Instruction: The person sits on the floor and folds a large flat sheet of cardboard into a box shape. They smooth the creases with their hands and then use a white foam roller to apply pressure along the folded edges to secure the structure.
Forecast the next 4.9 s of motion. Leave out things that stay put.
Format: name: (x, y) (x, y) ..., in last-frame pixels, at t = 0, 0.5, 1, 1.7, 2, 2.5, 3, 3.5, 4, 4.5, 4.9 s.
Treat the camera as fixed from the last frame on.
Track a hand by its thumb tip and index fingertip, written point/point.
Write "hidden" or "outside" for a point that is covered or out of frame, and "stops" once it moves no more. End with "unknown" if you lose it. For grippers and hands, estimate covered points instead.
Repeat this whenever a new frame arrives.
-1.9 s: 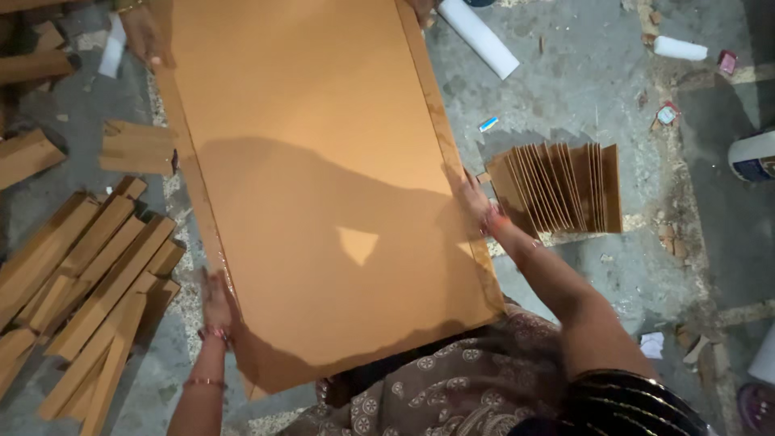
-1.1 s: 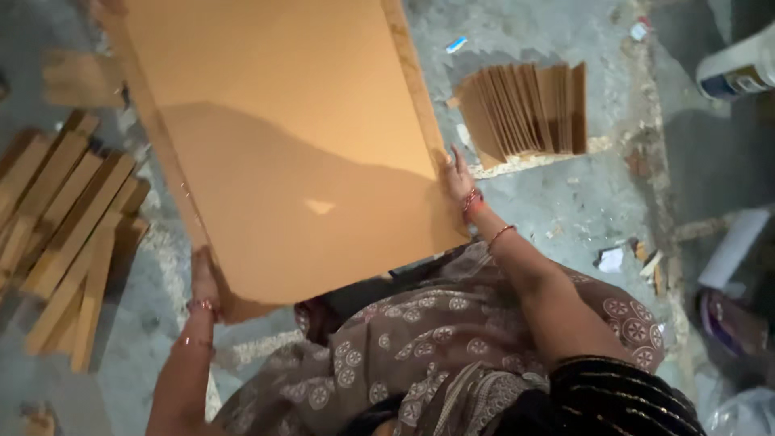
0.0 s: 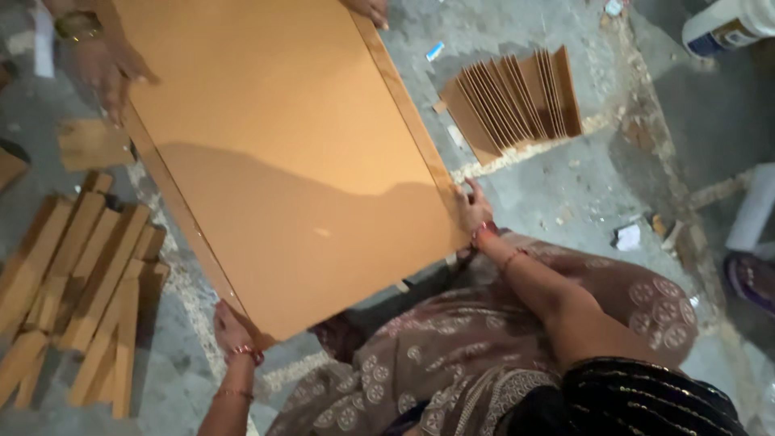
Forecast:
large brown cardboard sheet with folded edges: (285, 151) (270, 117) (268, 101) (288, 110) (290, 93) (298, 108) (296, 95) (308, 117) stops
left hand: (218, 300)/(222, 301) (203, 239)/(203, 241) (215, 249)/(221, 251) (203, 218)/(226, 237) (209, 211)/(226, 229) (194, 191)/(224, 218) (192, 175)/(213, 199) (177, 133)/(187, 158) (171, 123)/(180, 147) (145, 103)/(145, 91) (147, 99)/(140, 83)
right hand: (458, 191)/(468, 180) (434, 149)/(437, 143) (438, 161)/(445, 154) (425, 124)/(418, 100) (415, 114)/(420, 97) (410, 78)/(417, 74) (407, 70)/(419, 67) (395, 29)/(401, 37) (397, 35)/(401, 17) outside/(393, 9) outside/(393, 17)

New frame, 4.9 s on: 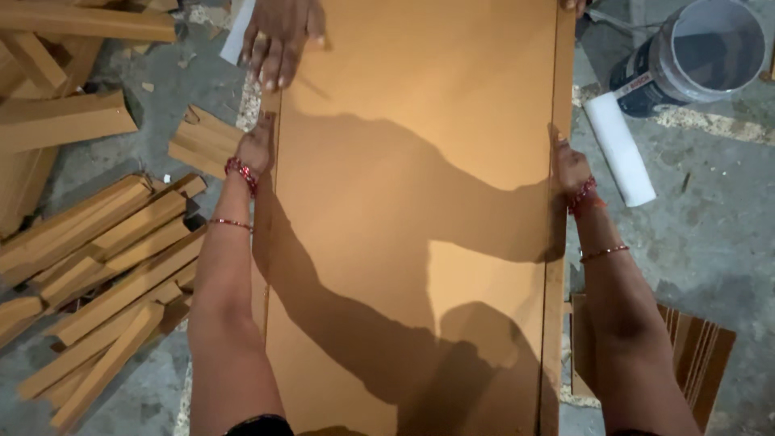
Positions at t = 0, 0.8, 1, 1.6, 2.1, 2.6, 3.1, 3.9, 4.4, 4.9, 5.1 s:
large brown cardboard sheet with folded edges: (414, 206) (408, 252) (398, 264) (391, 250) (385, 222) (402, 266) (397, 284) (381, 261) (379, 223) (375, 223) (384, 226)
left hand: (272, 127)/(273, 107) (300, 273)/(267, 242) (298, 311)/(266, 279) (299, 362)/(284, 324) (312, 346)/(295, 309) (311, 340)/(267, 318) (426, 414)/(405, 376) (324, 376)/(290, 353) (370, 364)/(350, 332) (368, 372)/(347, 342) (367, 376)/(345, 347)
right hand: (558, 134)/(550, 150) (532, 271)/(561, 243) (523, 324)/(551, 298) (524, 357)/(548, 325) (497, 155)/(530, 133) (531, 341)/(566, 324) (477, 422)/(508, 396) (538, 380)/(577, 360) (493, 264)/(533, 244) (503, 371)/(548, 365) (495, 324)/(536, 314)

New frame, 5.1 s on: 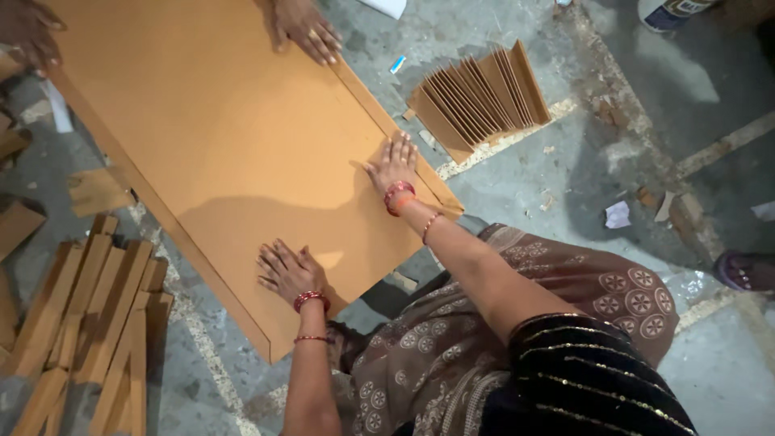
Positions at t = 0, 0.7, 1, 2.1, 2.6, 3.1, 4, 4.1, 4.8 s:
large brown cardboard sheet with folded edges: (236, 139) (247, 160) (254, 147) (240, 159) (236, 142) (234, 136) (231, 151) (230, 151) (236, 153)
left hand: (301, 251)/(273, 241) (303, 249)/(276, 237) (321, 246)/(304, 221) (318, 253)/(301, 229) (321, 245)/(308, 221) (317, 244)/(299, 224) (313, 258)/(296, 237) stops
right hand: (367, 165)/(392, 142) (396, 192)/(417, 166) (361, 140)/(377, 111) (390, 176)/(407, 150) (315, 85)/(331, 56) (365, 137)/(381, 109) (379, 182)/(401, 157) (374, 174)/(394, 148) (385, 181)/(407, 155)

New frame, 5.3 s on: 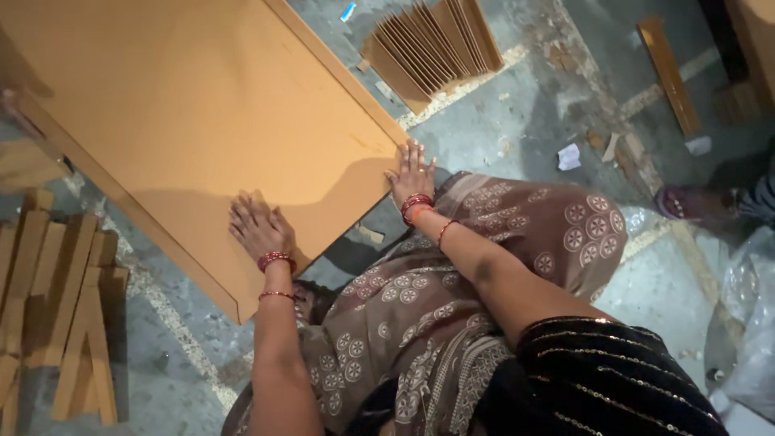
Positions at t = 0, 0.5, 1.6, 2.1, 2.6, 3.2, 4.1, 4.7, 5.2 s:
large brown cardboard sheet with folded edges: (188, 115) (198, 114) (194, 112) (191, 113) (187, 121) (231, 123) (226, 136) (232, 143) (234, 140)
left hand: (275, 213)/(252, 196) (274, 212)/(255, 195) (391, 198)/(380, 162) (400, 189)/(400, 149) (403, 191)/(402, 150) (399, 191)/(390, 153) (226, 269)/(208, 280) (241, 269)/(176, 288) (242, 266)/(181, 288)
right hand: (387, 173)/(406, 146) (381, 189)/(394, 162) (402, 161)/(402, 157) (399, 171)/(397, 161) (397, 173)/(399, 159) (398, 172)/(400, 161) (393, 149)/(387, 136) (394, 173)/(397, 157) (386, 184)/(393, 149)

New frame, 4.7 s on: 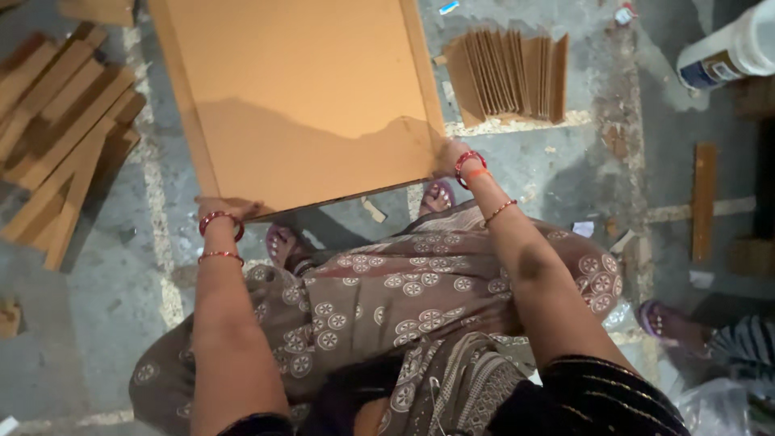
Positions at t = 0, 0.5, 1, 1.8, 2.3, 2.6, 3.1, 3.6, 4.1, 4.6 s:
right hand: (436, 175)/(444, 162) (429, 181)/(448, 152) (428, 180)/(447, 152) (429, 179)/(446, 152) (427, 182)/(450, 146) stops

